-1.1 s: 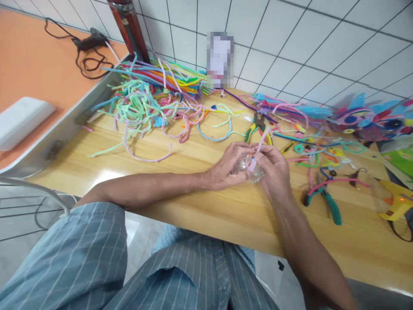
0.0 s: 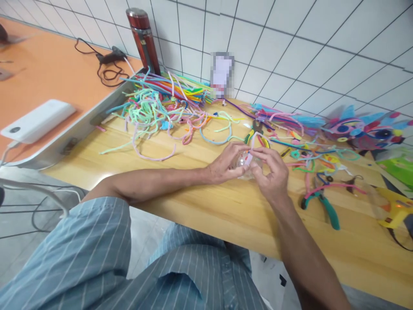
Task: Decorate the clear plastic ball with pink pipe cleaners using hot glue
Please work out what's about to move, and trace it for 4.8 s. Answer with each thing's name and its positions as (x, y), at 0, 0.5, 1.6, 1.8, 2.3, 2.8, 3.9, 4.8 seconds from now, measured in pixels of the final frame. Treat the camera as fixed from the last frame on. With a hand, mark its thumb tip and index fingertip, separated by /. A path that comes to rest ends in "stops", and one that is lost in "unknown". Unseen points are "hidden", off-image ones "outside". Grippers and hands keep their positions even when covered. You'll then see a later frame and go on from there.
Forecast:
left hand: (245, 169)/(253, 149) (246, 169)/(253, 150) (246, 166)/(253, 150) (246, 170)/(253, 150) (246, 167)/(251, 149) (239, 143)/(237, 149) (236, 134)/(228, 149) (235, 136)/(227, 146)

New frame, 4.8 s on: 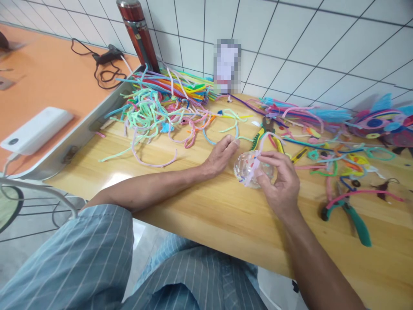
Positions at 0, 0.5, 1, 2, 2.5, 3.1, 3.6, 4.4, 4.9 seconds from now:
clear plastic ball: (252, 169) (253, 172) (258, 172) (257, 177) (256, 176) (256, 173) (256, 175) (256, 174) (255, 177)
pale pink pipe cleaner: (260, 146) (258, 147) (263, 149) (274, 157) stops
left hand: (243, 139)/(234, 150) (247, 145)/(242, 155) (257, 175)/(262, 153) (259, 185)/(273, 161) (259, 188)/(269, 161) (263, 185)/(267, 156) (261, 184)/(262, 161) (258, 190)/(266, 158) (257, 189)/(268, 161)
right hand: (256, 169)/(257, 159) (254, 169)/(254, 160) (264, 169)/(262, 158) (260, 166)/(261, 164) (262, 164)/(263, 163) (262, 164)/(264, 161) (262, 165)/(263, 162) (263, 162)/(265, 160) (262, 165)/(264, 162)

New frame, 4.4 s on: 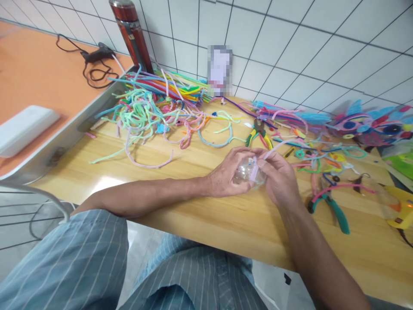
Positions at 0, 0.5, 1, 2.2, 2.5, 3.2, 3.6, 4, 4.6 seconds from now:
clear plastic ball: (250, 171) (249, 174) (250, 174) (250, 171) (250, 171) (242, 153) stops
pale pink pipe cleaner: (268, 154) (267, 155) (264, 156) (260, 156) (260, 156) (245, 121) stops
left hand: (252, 187)/(259, 156) (251, 187)/(261, 160) (250, 189)/(262, 157) (253, 181)/(254, 155) (254, 182)/(254, 152) (277, 169)/(272, 170) (276, 168)/(266, 176) (286, 168)/(271, 175) (278, 168)/(273, 175)
right hand: (257, 160)/(258, 158) (255, 163)/(257, 160) (254, 166)/(256, 156) (285, 155)/(281, 157) (284, 155)/(282, 159) (284, 165)/(278, 170) (280, 166)/(279, 168) (284, 168)/(284, 168) (287, 166)/(281, 166)

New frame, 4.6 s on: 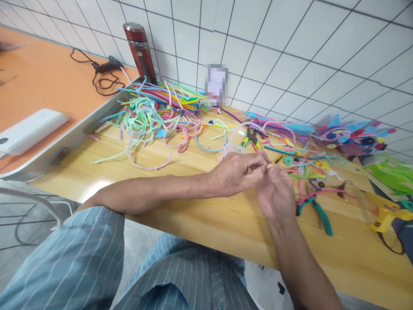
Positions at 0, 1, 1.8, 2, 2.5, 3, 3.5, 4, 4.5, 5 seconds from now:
clear plastic ball: (231, 155) (231, 155) (232, 157) (235, 159) (244, 169) (243, 170) (244, 171) (246, 173) stops
pale pink pipe cleaner: (236, 128) (236, 128) (234, 132) (240, 136) (260, 159) (264, 158) (264, 159) (263, 157) (263, 159) (265, 159)
left hand: (262, 170)/(259, 177) (218, 152)/(215, 158) (231, 173)/(229, 144) (238, 173)/(239, 147) (249, 184)/(255, 155) (246, 183)/(254, 155) (246, 189)/(255, 155) (245, 187)/(255, 159) (247, 190)/(253, 160) (245, 187)/(253, 164)
right hand: (269, 168)/(265, 169) (273, 171)/(276, 184) (277, 197)/(273, 202) (260, 179)/(260, 179) (247, 169)/(250, 162) (245, 167)/(250, 164) (245, 167)/(250, 164) (248, 165)/(251, 165) (248, 167)/(252, 164) (251, 165)/(252, 165)

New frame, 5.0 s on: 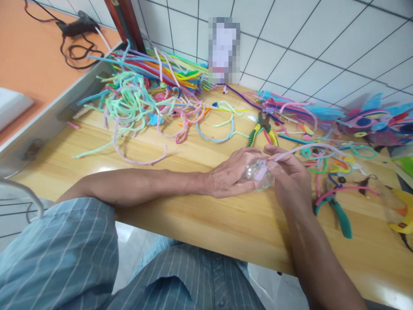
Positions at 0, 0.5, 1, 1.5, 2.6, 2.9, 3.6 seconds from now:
clear plastic ball: (259, 173) (257, 175) (257, 175) (261, 169) (256, 165) stops
pale pink pipe cleaner: (286, 154) (278, 154) (277, 155) (265, 148) (254, 140) (254, 140) (262, 137)
left hand: (258, 189)/(270, 161) (259, 194)/(271, 164) (265, 187)/(274, 158) (266, 164)/(264, 155) (260, 149)/(254, 154) (261, 151)/(253, 155) (264, 175)/(259, 147)
right hand: (266, 161)/(267, 160) (263, 165)/(266, 159) (262, 166)/(266, 160) (279, 158)/(284, 155) (252, 178)/(268, 158) (251, 175)/(272, 152) (252, 175)/(271, 153)

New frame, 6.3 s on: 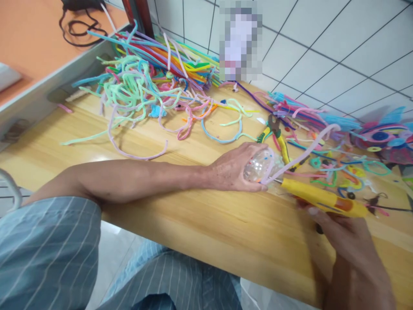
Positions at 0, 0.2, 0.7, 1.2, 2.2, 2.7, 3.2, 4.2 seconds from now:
pale pink pipe cleaner: (298, 160) (298, 165) (302, 161) (304, 161) (307, 164) (302, 163) (304, 163) (301, 165)

